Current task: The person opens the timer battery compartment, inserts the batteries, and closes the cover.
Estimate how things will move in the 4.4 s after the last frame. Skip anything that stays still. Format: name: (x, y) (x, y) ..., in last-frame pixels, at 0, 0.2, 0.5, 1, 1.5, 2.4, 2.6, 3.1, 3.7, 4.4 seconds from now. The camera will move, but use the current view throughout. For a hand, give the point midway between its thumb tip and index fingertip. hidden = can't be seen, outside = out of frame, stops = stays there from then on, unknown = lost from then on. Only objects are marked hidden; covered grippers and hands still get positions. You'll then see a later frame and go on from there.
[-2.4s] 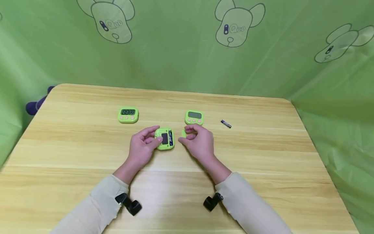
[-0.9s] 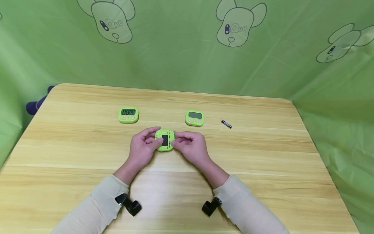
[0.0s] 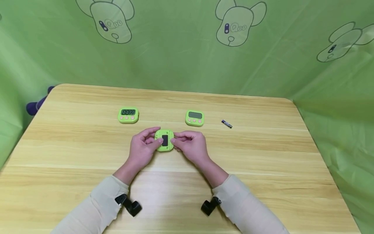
green digital timer: (165, 140) (165, 141) (165, 143) (161, 136) (162, 129) (162, 116) stops
left hand: (171, 134) (171, 134) (172, 136) (167, 130) (165, 128) (165, 117) (165, 116) (165, 120) (195, 127) (198, 117)
right hand: (182, 137) (182, 137) (182, 140) (173, 138) (179, 125) (178, 117) (178, 117) (181, 127) (209, 131) (210, 119)

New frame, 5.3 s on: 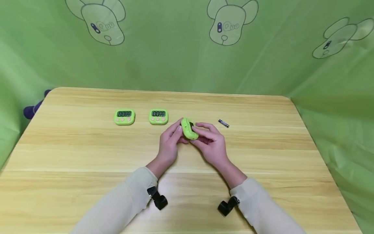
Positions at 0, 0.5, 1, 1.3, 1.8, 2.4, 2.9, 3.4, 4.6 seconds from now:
green battery cover: hidden (196, 132) (196, 132) (196, 132) (196, 132) (201, 130) (204, 130) stops
right hand: (202, 134) (205, 130) (204, 131) (203, 131) (203, 130) (207, 129) (212, 129) (217, 129) (230, 123)

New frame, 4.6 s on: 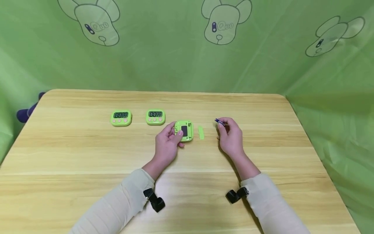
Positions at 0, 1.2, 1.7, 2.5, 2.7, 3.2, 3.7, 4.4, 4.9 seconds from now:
green battery cover: (201, 133) (201, 133) (201, 133) (201, 133) (201, 133) (201, 133) (200, 132) (196, 130) (191, 130)
black AAA battery: (220, 122) (195, 133) (190, 131) (191, 131) (191, 130) (190, 130) (190, 130) (190, 130) hidden
right hand: (227, 122) (204, 135) (200, 136) (199, 130) (199, 129) (212, 128) (210, 132) (204, 126) (201, 127)

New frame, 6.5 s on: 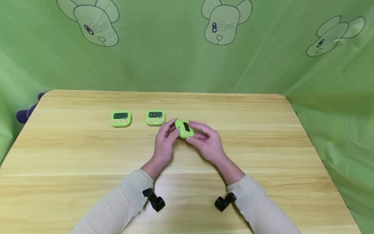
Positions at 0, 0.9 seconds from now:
green digital timer: (185, 129) (188, 120)
right hand: (198, 131) (204, 119)

